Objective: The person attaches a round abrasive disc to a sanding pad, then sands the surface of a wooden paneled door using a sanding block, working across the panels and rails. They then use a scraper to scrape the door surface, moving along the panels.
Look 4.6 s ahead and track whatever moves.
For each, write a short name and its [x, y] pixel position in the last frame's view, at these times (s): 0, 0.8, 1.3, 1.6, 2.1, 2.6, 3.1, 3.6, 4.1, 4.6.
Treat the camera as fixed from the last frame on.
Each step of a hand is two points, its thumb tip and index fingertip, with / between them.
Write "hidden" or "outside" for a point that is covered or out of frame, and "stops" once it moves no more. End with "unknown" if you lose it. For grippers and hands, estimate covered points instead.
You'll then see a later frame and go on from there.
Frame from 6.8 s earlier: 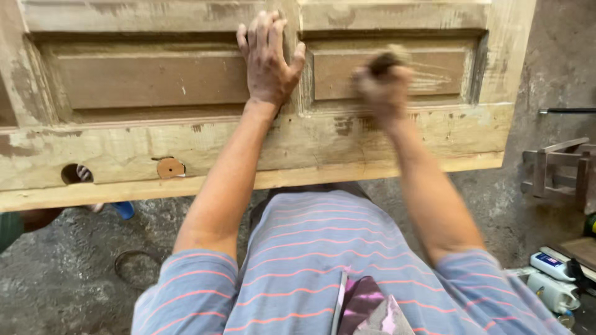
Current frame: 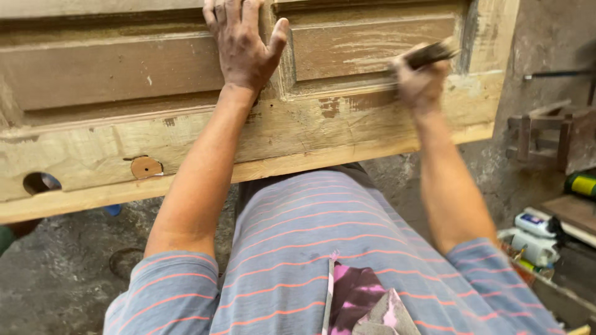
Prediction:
wooden-handled scraper: [425, 56] [470, 40] [450, 60] [470, 54] [464, 56] [452, 69] [461, 51] [479, 42] [366, 42] [322, 73]
right hand: [401, 33]/[404, 40] [423, 37]/[422, 43] [433, 39]/[431, 38] [439, 29]/[442, 32] [431, 38]/[435, 37] [423, 48]/[427, 49] [433, 46]/[432, 48] [441, 37]/[437, 36] [368, 33]/[372, 35] [326, 62]/[330, 71]

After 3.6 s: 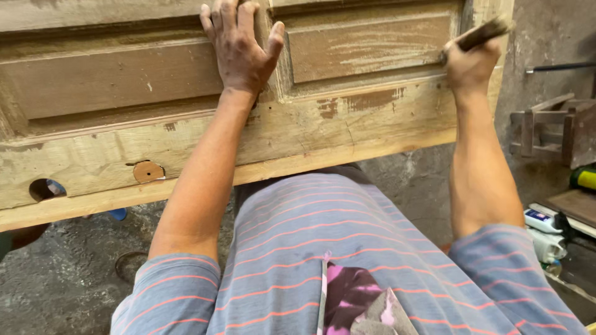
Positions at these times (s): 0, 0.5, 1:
wooden-handled scraper: [475, 37] [361, 41] [318, 73]
left hand: [282, 18]/[258, 6] [278, 18]/outside [272, 5]/outside
right hand: [436, 33]/[432, 33] [363, 32]/[367, 34] [321, 62]/[326, 71]

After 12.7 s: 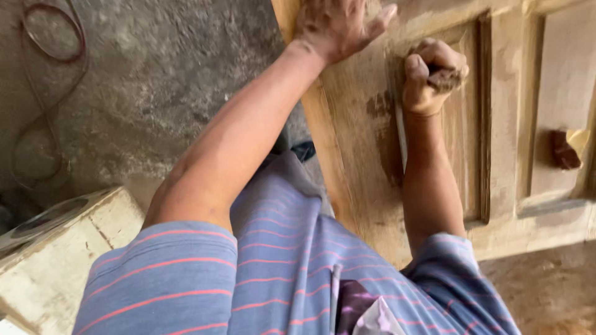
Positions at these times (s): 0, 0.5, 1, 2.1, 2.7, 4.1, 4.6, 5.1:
wooden-handled scraper: [443, 78] [476, 76] [478, 103] [410, 222] [403, 229] [419, 107] [424, 76] [442, 115]
right hand: [422, 77]/[405, 87] [454, 71]/[440, 79] [461, 70]/[459, 68] [408, 197]/[417, 212] [390, 224]/[413, 230] [505, 174]/[535, 166] [498, 179]/[524, 173] [496, 181]/[523, 177]

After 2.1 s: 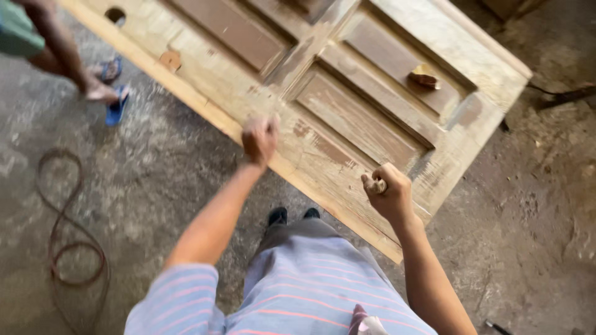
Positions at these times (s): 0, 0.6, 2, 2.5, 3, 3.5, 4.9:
wooden-handled scraper: [377, 186] [377, 193] [328, 124] [314, 108] [347, 120] [340, 112] hidden
left hand: [276, 113]/[270, 125] [372, 192]/[374, 183] [336, 104]/[336, 118] [336, 106]/[340, 116] [342, 107]/[343, 115] [355, 105]/[354, 110] unknown
right hand: [362, 172]/[374, 176] [366, 196]/[381, 188] [418, 124]/[430, 108] [422, 130]/[432, 116] stops

